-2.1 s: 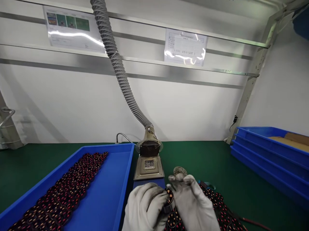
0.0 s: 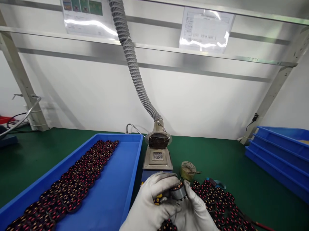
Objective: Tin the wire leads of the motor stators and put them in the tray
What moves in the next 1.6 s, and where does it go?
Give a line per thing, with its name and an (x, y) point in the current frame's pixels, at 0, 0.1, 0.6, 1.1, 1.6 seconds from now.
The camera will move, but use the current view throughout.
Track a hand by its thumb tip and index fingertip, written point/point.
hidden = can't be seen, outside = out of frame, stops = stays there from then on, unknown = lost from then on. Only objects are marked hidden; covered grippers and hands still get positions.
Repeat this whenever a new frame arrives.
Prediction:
black motor stator with copper windings: (178, 191) (175, 193) (174, 191) (171, 196) (172, 196)
left hand: (174, 205)/(179, 183) (175, 197)/(176, 189) (164, 191)/(167, 189) (160, 179)/(160, 176) (160, 181)/(155, 170)
right hand: (186, 183)/(174, 181) (181, 185)/(172, 183) (177, 186)/(172, 180) (173, 199)/(176, 197) (173, 201)/(178, 198)

